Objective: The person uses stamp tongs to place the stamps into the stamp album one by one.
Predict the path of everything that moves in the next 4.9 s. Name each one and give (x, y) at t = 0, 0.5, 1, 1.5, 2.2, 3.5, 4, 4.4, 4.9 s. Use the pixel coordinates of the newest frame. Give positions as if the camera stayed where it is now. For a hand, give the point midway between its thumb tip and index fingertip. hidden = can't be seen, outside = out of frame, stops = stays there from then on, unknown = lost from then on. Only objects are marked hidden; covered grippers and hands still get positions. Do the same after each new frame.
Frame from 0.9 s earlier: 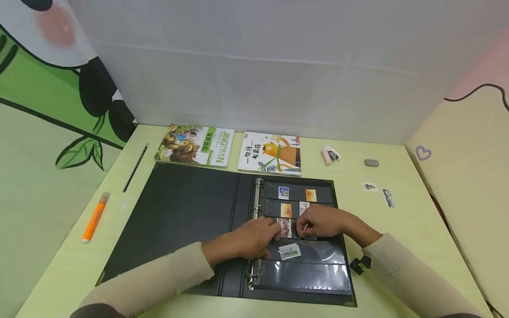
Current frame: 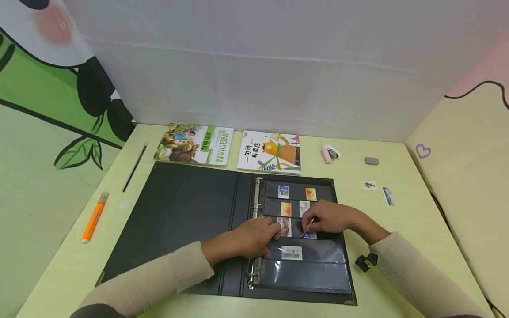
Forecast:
metal stamp tongs: (309, 226) (376, 186) (379, 186) (362, 186) (333, 229) (329, 233) (345, 208) (398, 196) (403, 203)
white stamp with gray portrait: (370, 185) (370, 185) (367, 182) (346, 186) (319, 247) (321, 252) stops
left hand: (266, 248) (267, 247) (267, 247) (267, 248) (266, 247) (267, 247) (267, 245) (264, 255) (267, 268)
right hand: (299, 229) (368, 186) (374, 186) (356, 186) (322, 232) (322, 235) (339, 208) (390, 198) (398, 207)

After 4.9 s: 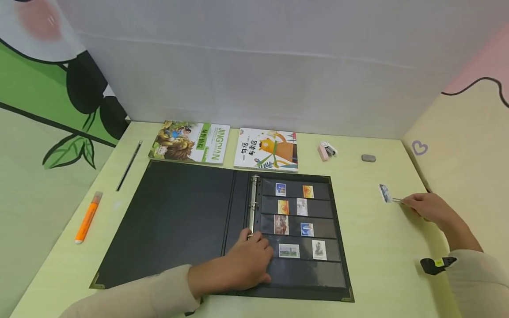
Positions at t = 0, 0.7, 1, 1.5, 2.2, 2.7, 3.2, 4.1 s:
metal stamp tongs: (400, 201) (390, 191) (387, 194) (385, 187) (381, 183) (355, 188) (300, 233) (287, 251)
long blue-gray landscape stamp: (385, 193) (378, 188) (376, 187) (374, 186) (369, 187) (344, 199) (297, 257) (289, 277)
right hand: (394, 204) (383, 193) (382, 199) (379, 188) (377, 186) (349, 189) (291, 235) (277, 258)

